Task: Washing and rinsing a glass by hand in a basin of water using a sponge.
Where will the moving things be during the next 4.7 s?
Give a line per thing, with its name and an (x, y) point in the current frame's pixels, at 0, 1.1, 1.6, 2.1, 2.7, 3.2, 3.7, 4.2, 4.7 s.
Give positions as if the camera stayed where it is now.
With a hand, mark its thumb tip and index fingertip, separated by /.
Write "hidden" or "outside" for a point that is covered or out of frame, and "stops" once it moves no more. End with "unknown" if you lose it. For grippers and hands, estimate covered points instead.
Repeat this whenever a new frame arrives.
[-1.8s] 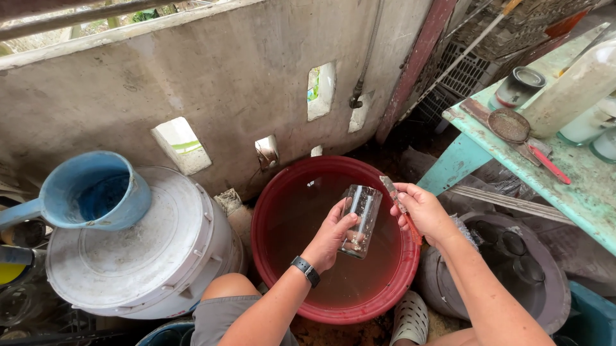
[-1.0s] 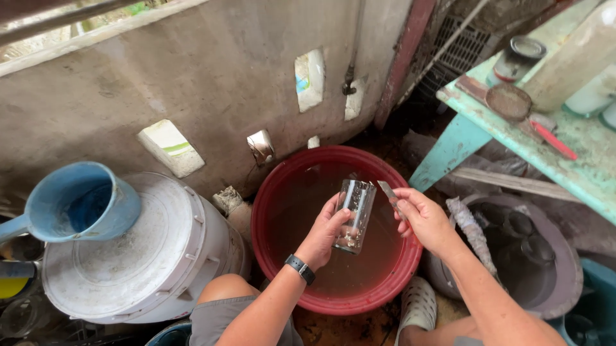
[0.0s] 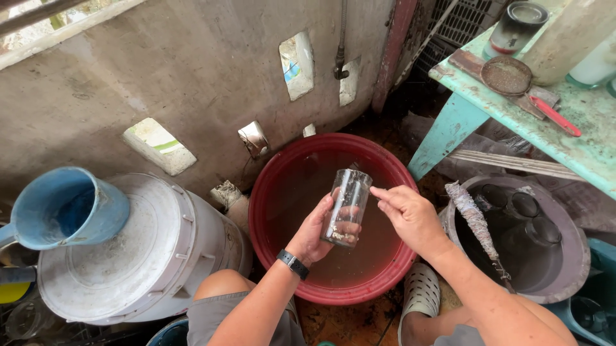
small knife with orange handle: (370, 189) (371, 185) (347, 227) (367, 190) (371, 189) (348, 226) (349, 224) (374, 182) (355, 215)
left hand: (332, 197)/(342, 188) (331, 199)/(343, 190) (334, 203)/(340, 194) (336, 205)/(346, 190) (338, 204)/(343, 191) (325, 196)/(333, 183) (331, 201)/(334, 187) (338, 205)/(346, 188) (342, 210)/(346, 187)
right hand: (378, 203)/(369, 193) (382, 200)/(373, 187) (362, 234)/(347, 228) (377, 206)/(367, 195) (380, 207)/(371, 198) (365, 238)/(352, 231) (365, 233)/(351, 227) (386, 197)/(376, 188) (371, 228)/(358, 220)

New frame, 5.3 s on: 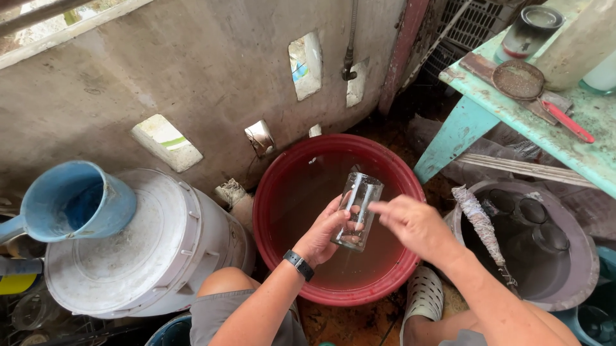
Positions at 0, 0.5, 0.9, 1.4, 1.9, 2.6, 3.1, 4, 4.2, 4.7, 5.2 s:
small knife with orange handle: (367, 206) (364, 213) (379, 191) (374, 198) (374, 199) (374, 200) (376, 199) (385, 191) (383, 192) stops
right hand: (380, 220)/(369, 211) (380, 223)/(368, 215) (390, 206)/(381, 195) (385, 213)/(375, 207) (387, 213)/(376, 203) (387, 214)/(376, 204) (389, 213)/(378, 202) (395, 204)/(387, 192) (394, 206)/(385, 193) (389, 211)/(380, 199) (390, 207)/(380, 196)

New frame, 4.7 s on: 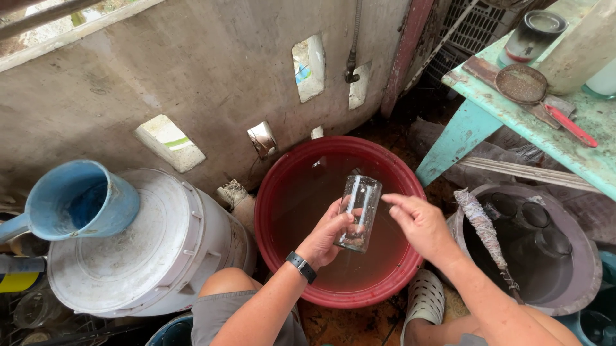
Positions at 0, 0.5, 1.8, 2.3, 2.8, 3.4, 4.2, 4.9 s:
left hand: (353, 218)/(353, 199) (354, 219)/(354, 198) (357, 222)/(359, 202) (362, 225)/(356, 201) (364, 226)/(356, 201) (359, 223)/(357, 201) (365, 226)/(355, 198) (369, 229)/(353, 197)

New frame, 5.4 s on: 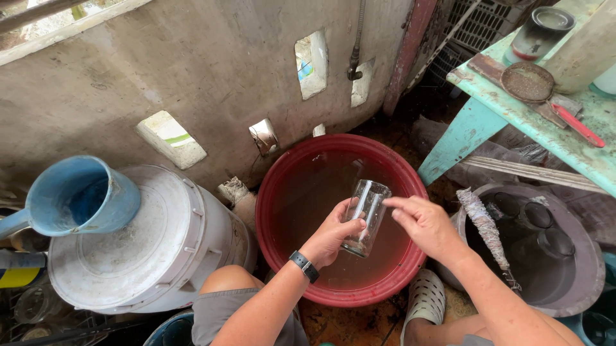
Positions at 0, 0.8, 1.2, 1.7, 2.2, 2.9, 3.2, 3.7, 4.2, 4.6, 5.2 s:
small knife with orange handle: (382, 201) (378, 204) (389, 194) (387, 195) (388, 188) (377, 205) (384, 198) (386, 191) (382, 201) (387, 193) (379, 203)
left hand: (368, 224)/(356, 198) (366, 225)/(355, 198) (364, 223)/(357, 199) (358, 219)/(358, 199) (360, 223)/(360, 203) (350, 212)/(356, 193) (356, 218)/(354, 190) (357, 219)/(357, 194) (356, 219)/(360, 197) (356, 219)/(360, 198) (346, 201)/(355, 194)
right hand: (394, 213)/(383, 203) (392, 214)/(380, 204) (400, 208)/(390, 197) (399, 210)/(389, 198) (401, 203)/(392, 192) (388, 220)/(377, 211) (396, 214)/(384, 204) (397, 207)/(386, 195) (393, 215)/(381, 205) (398, 205)/(389, 198) (393, 218)/(381, 209)

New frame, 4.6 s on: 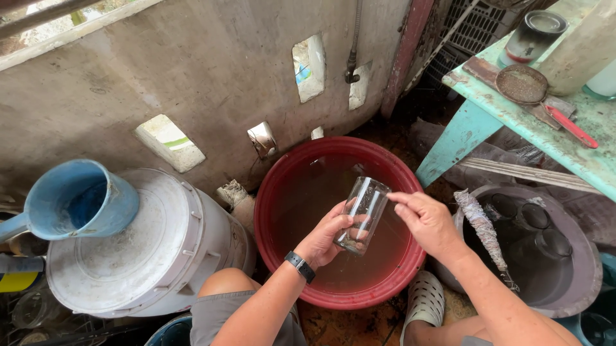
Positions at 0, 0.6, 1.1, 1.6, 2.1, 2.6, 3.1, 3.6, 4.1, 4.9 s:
small knife with orange handle: (385, 194) (377, 204) (363, 223) (385, 192) (383, 193) (367, 215) (385, 189) (366, 215) (385, 197) (359, 233)
left hand: (354, 220)/(358, 200) (344, 202)/(353, 196) (349, 208)/(354, 199) (352, 211)/(357, 199) (356, 217)/(358, 198) (345, 210)/(355, 198) stops
right hand: (396, 206)/(387, 199) (391, 219)/(379, 210) (377, 234)/(365, 230) (395, 210)/(384, 201) (393, 210)/(384, 200) (382, 226)/(371, 219) (396, 204)/(387, 195) (381, 228)/(369, 222) (394, 213)/(383, 204) (375, 241)/(360, 236)

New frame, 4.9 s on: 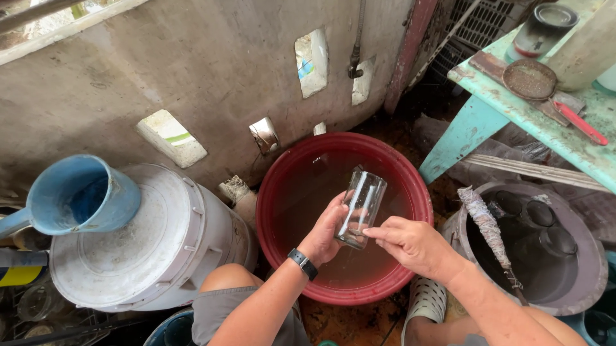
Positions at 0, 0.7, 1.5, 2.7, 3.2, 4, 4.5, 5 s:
small knife with orange handle: (361, 231) (358, 233) (377, 205) (375, 208) (387, 191) (385, 194) (377, 206) (376, 206)
right hand: (377, 239)/(362, 234) (374, 242)/(360, 238) (391, 219)/(378, 211) (390, 221)/(379, 212) (397, 206)/(388, 199) (398, 209)/(388, 199) (392, 217)/(380, 208) (391, 217)/(379, 209)

